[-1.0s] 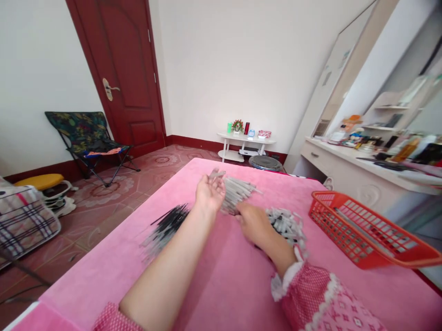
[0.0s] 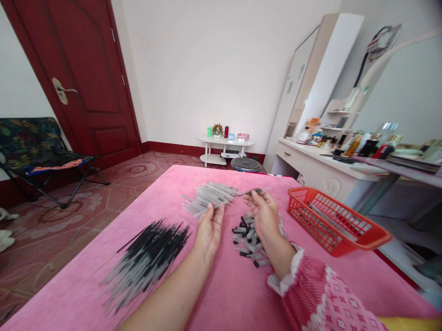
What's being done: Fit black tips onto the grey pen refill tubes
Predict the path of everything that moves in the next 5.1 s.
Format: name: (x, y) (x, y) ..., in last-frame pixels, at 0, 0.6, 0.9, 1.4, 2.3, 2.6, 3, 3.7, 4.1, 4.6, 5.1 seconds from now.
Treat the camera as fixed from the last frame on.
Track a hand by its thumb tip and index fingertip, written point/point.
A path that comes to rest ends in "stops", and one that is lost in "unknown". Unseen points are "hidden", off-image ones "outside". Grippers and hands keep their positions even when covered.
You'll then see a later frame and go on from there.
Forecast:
black ink refill: (242, 194) (233, 201) hidden hidden hidden hidden hidden hidden hidden hidden hidden
left hand: (212, 205)/(213, 205) (219, 207)/(220, 206) (214, 206)/(215, 204) (217, 206)/(216, 207) (220, 207)/(219, 207) (219, 207)/(218, 208) (221, 208)/(220, 207) stops
right hand: (252, 192)/(255, 192) (239, 198)/(239, 197) (233, 217)/(231, 215) (233, 214)/(231, 214) (231, 207)/(231, 204) (230, 208)/(231, 203) (231, 208)/(230, 206) (229, 208)/(231, 206) (229, 207)/(231, 213) (232, 203)/(234, 216) unknown

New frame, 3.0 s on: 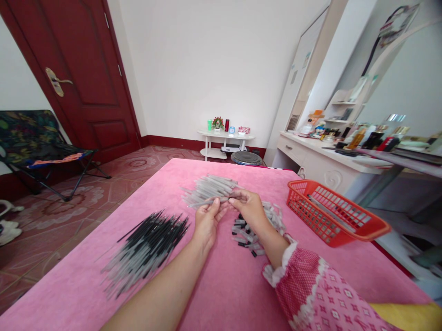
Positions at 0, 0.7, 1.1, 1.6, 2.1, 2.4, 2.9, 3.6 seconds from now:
right hand: (229, 200)/(229, 197) (228, 200)/(229, 198) (228, 199)/(229, 204) (231, 195)/(233, 208) unknown

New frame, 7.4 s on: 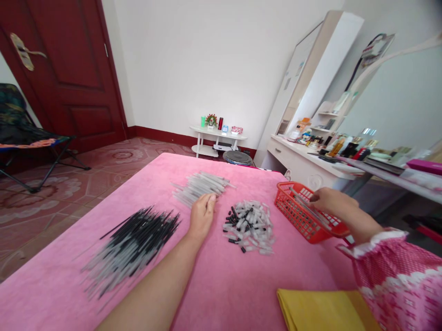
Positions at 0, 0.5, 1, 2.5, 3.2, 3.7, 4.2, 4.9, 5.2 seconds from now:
translucent grey pen barrel: hidden hidden hidden (186, 183) (161, 171) (172, 179) (200, 192) (191, 188) (187, 182)
black ink refill: hidden hidden hidden hidden hidden (201, 212) (229, 183) hidden hidden
left hand: (214, 197)/(220, 197) (205, 194)/(211, 196) (204, 194)/(211, 198) (195, 182)/(197, 185) (167, 169)/(170, 170) (175, 177)/(175, 177) (202, 191)/(202, 191) (194, 186)/(193, 184) (185, 183)/(185, 179)
right hand: (309, 203)/(312, 202) (228, 202)/(221, 201) (217, 203)/(215, 202) (218, 212)/(212, 212) (173, 249)/(168, 251) (205, 215)/(201, 214) (247, 179)/(248, 178) (203, 215)/(205, 219) (189, 250)/(177, 241)

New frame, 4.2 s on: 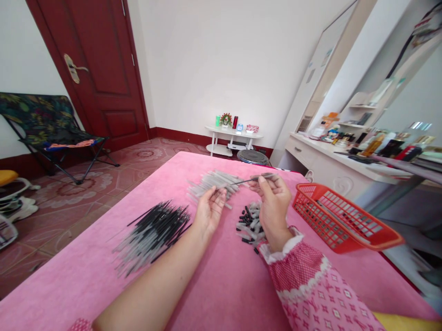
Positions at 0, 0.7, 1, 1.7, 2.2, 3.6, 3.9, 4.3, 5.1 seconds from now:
translucent grey pen barrel: (214, 189) (206, 185) (202, 179) (218, 196) (219, 194) (219, 196) (219, 196) (219, 195) (223, 196)
left hand: (216, 188)/(216, 188) (208, 183)/(208, 182) (200, 180)/(200, 176) (220, 195)/(221, 194) (220, 195)/(221, 193) (221, 195)/(222, 194) (221, 194)/(222, 194) (221, 194)/(221, 194) (225, 194)/(224, 196)
right hand: (263, 178)/(264, 176) (217, 212)/(219, 216) (203, 244)/(192, 235) (244, 228)/(239, 222) (243, 217)/(238, 217) (242, 198)/(237, 196) (243, 190)/(242, 193) (237, 198)/(237, 193) (236, 197)/(237, 194)

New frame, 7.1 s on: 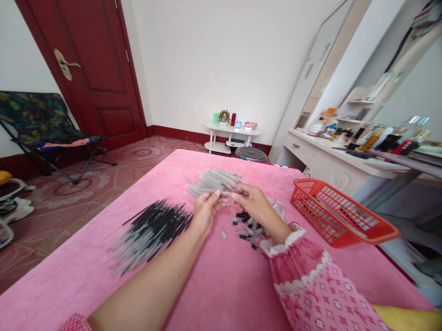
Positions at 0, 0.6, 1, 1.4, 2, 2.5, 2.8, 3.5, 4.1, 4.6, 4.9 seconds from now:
translucent grey pen barrel: (221, 193) (218, 192) (222, 192) (228, 192) (236, 196) (239, 195) (237, 195) (237, 196) (240, 189) (311, 162) hidden
left hand: (221, 191)/(221, 192) (221, 190)/(227, 189) (224, 192)/(230, 192) (230, 197)/(231, 191) (235, 201)/(239, 201) (232, 197)/(237, 208) (233, 199)/(236, 203) (232, 202)/(236, 202) (233, 192)/(239, 205) (230, 196)/(238, 205) (229, 196)/(238, 205)
right hand: (231, 194)/(235, 200) (255, 220)/(247, 216) (255, 226)/(247, 220) (251, 194)/(247, 191) (251, 185)/(253, 182) (250, 187)/(252, 186) (248, 188)/(256, 189) (246, 191)/(253, 192) (240, 186)/(242, 190) (316, 155)/(318, 150) unknown

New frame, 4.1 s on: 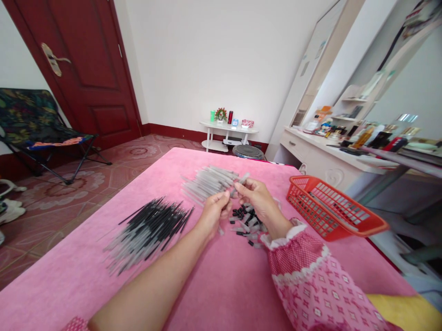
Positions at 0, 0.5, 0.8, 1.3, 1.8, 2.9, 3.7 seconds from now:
translucent grey pen barrel: (236, 187) (305, 159) hidden hidden hidden hidden hidden
translucent grey pen barrel: hidden hidden hidden hidden hidden (205, 186) (172, 172)
left hand: (229, 190)/(235, 202) (226, 194)/(234, 203) (225, 194)/(234, 203) (226, 193)/(233, 204) (205, 186)/(212, 198) (208, 182)/(211, 185) (177, 166)/(180, 170)
right hand: (236, 184)/(238, 187) (310, 153)/(312, 148) unknown

